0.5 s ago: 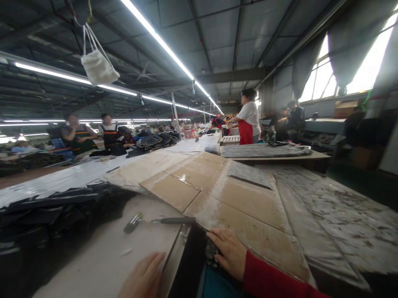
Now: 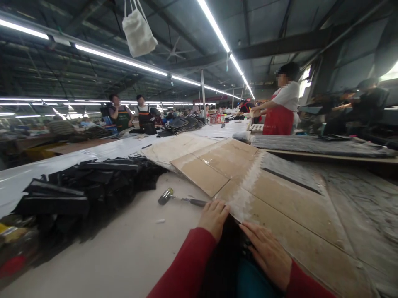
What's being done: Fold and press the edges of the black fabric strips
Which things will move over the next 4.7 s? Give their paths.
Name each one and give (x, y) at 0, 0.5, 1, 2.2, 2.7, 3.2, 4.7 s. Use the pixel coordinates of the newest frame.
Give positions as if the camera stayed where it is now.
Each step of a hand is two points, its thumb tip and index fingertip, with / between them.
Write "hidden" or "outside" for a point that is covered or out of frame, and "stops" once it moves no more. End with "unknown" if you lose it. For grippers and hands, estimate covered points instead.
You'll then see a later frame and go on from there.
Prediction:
flattened brown cardboard sheet: (252, 189) (247, 185) (248, 178) (242, 168) (250, 166) hidden (247, 186)
left hand: (223, 218)/(229, 208) (208, 213)/(213, 212) (218, 220)/(216, 208) (242, 236)/(250, 221) (244, 237)/(251, 220) (241, 242)/(250, 221) (272, 235)/(270, 241)
right hand: (253, 247)/(239, 229) (264, 244)/(244, 222) (273, 237)/(252, 211) (292, 202)/(269, 186) (340, 197)/(314, 175) unknown

